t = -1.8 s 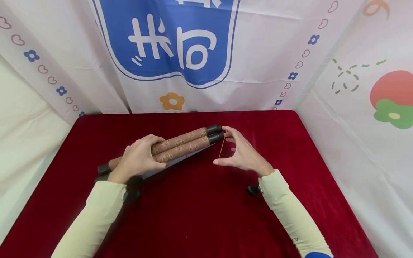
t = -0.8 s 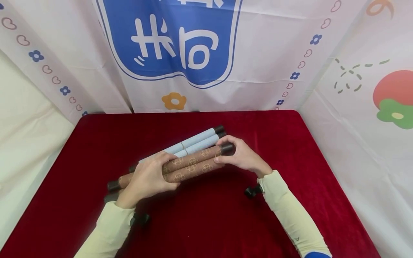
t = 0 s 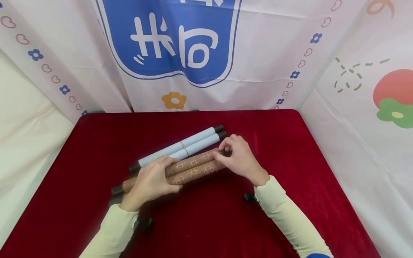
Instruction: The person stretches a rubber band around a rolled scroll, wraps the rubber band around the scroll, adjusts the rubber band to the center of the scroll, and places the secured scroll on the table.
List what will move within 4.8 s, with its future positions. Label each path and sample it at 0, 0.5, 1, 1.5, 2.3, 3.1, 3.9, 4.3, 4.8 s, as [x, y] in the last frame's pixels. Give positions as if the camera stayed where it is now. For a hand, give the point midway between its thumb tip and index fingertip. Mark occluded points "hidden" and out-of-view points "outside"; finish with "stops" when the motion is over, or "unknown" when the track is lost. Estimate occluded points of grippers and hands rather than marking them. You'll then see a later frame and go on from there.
brown patterned rolled scroll: [174, 174] [175, 175] [177, 175] [179, 175] [181, 172] [176, 154] [178, 165] [177, 167] [181, 175]
left hand: [175, 175] [177, 176] [180, 178] [181, 176] [207, 161] [194, 140] [199, 136] [196, 138] [205, 150]
right hand: [212, 153] [210, 162] [213, 157] [209, 153] [205, 158] [205, 176] [207, 172] [226, 154] [220, 156]

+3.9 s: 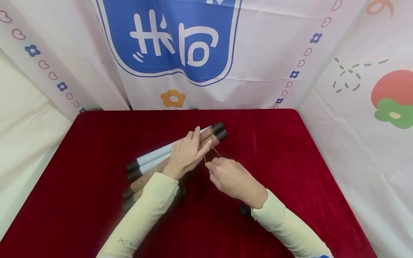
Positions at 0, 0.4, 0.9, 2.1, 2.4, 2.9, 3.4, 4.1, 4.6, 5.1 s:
brown patterned rolled scroll: [177, 163] [176, 165] [180, 174] stops
thin rubber band: [210, 151] [220, 149] [224, 154] [216, 157] [213, 161] [210, 161] [207, 163] [204, 163] [200, 163] [195, 166]
left hand: [199, 134] [196, 137] [204, 149] [219, 158] [211, 163] [211, 162] [212, 160] [208, 162] [208, 161] [196, 167]
right hand: [206, 171] [225, 153] [219, 155] [221, 142] stops

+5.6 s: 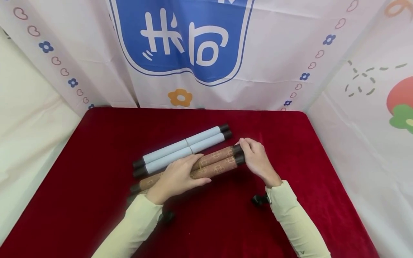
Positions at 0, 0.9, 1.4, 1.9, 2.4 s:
brown patterned rolled scroll: [188, 173] [189, 172] [190, 173] [198, 167] [206, 163]
thin rubber band: [199, 167] [192, 170] [190, 173] [200, 165] hidden
left hand: [202, 168] [192, 171] [185, 176] [191, 170] [203, 165]
right hand: [232, 143] [232, 143] [234, 145] [242, 145] [243, 148]

